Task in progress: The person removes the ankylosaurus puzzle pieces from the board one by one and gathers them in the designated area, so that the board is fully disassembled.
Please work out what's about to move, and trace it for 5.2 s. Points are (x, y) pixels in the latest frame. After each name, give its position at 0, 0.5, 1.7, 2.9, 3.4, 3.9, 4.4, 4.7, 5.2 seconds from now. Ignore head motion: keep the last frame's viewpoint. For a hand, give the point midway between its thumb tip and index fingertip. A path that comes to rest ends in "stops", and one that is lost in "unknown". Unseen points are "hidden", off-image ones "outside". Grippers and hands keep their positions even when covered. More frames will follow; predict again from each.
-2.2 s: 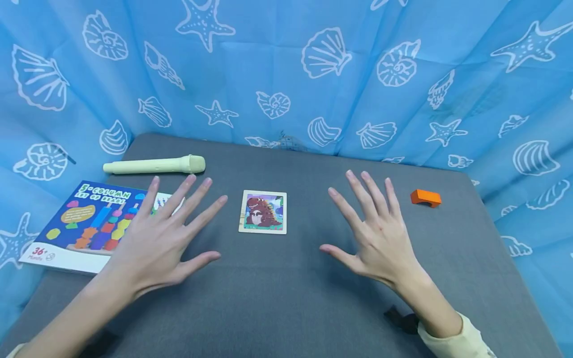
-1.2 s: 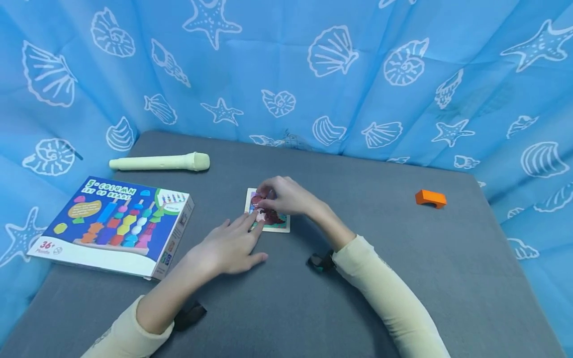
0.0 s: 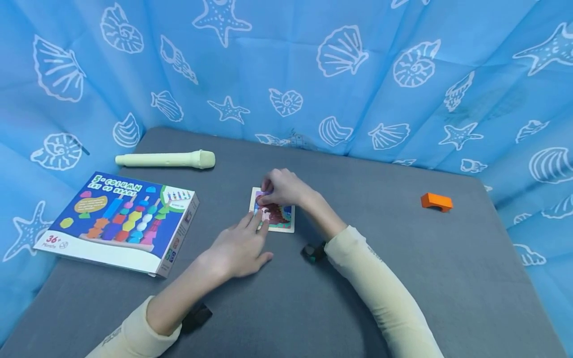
purple and red corner puzzle piece: (261, 196) (261, 193) (311, 192) hidden hidden hidden hidden (311, 192) (311, 192)
purple and red edge puzzle piece: (274, 198) (274, 198) (274, 198) (272, 197) (271, 198) (270, 196) (288, 193) (315, 191) (330, 191)
right hand: (266, 199) (265, 193) (320, 185) (273, 196) (272, 199) (273, 196) (294, 191) (320, 187) (336, 188)

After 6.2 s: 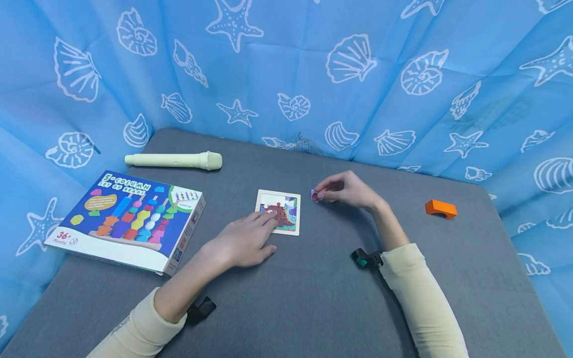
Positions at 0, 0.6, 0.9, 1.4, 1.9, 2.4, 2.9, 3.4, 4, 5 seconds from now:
purple, white and green corner puzzle piece: (291, 202) (291, 202) (290, 203) (290, 203) (290, 201) (302, 199) (338, 200) (361, 201) stops
right hand: (324, 194) (296, 202) (293, 206) (293, 206) (295, 201) (308, 197) (347, 195) (369, 197) (369, 193) (306, 200)

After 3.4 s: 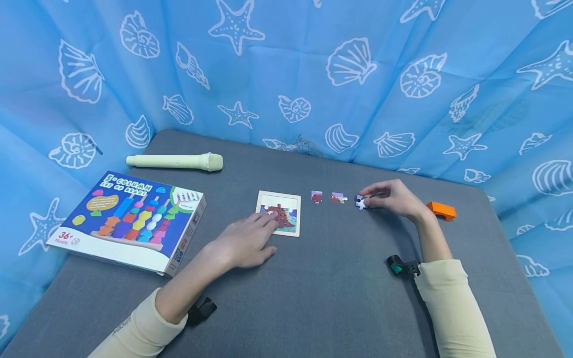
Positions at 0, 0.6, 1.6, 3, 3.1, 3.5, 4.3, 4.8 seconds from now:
blue and red edge puzzle piece: (266, 209) (266, 209) (266, 209) (266, 210) (268, 208) (293, 209) (317, 215) (317, 217)
right hand: (368, 198) (369, 194) (306, 201) (270, 206) (272, 204) (298, 206) (324, 213) (322, 212)

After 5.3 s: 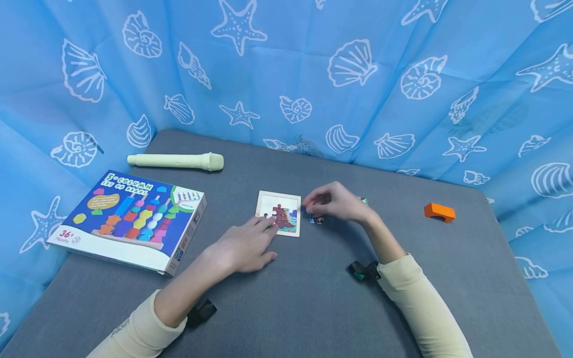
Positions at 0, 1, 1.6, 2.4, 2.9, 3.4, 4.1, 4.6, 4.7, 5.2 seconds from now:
dark red center puzzle piece: (279, 214) (280, 213) (282, 209) (327, 213) (342, 218) (340, 221) stops
right hand: (311, 208) (285, 209) (288, 205) (335, 210) (350, 215) (349, 216) (315, 213) (294, 212) stops

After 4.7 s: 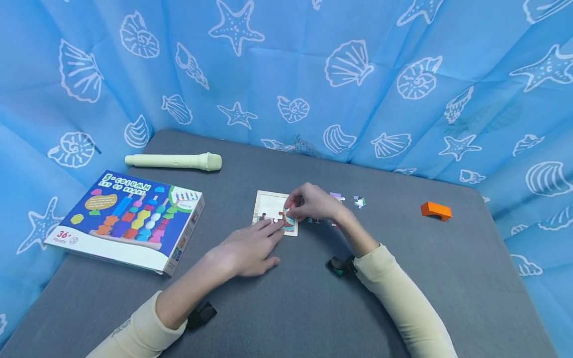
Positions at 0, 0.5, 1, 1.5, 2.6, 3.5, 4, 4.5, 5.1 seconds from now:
blue and orange edge puzzle piece: (288, 215) (289, 214) (298, 215) (341, 220) (362, 226) stops
green and red corner puzzle piece: (261, 218) (261, 218) (261, 218) (261, 218) (261, 218) (261, 218) (261, 218) (266, 220) (277, 218)
right hand: (292, 213) (294, 212) (307, 213) (351, 216) (369, 219) (309, 216) (278, 215) (269, 218) (285, 213)

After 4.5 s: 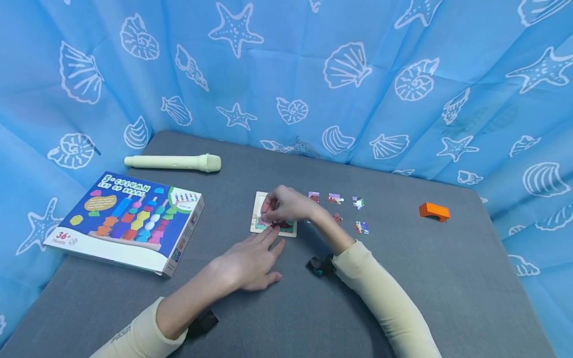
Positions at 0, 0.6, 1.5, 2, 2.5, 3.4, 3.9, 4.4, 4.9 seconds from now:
green and red corner puzzle piece: (265, 221) (276, 219) (313, 245) stops
red, white and green edge puzzle piece: (275, 222) (275, 222) (275, 222) (275, 222) (276, 224) (277, 224) (310, 231) (334, 248) (336, 248)
right hand: (269, 218) (284, 214) (321, 239) (315, 233) (288, 223) (281, 221) (316, 228) (341, 244) (341, 239)

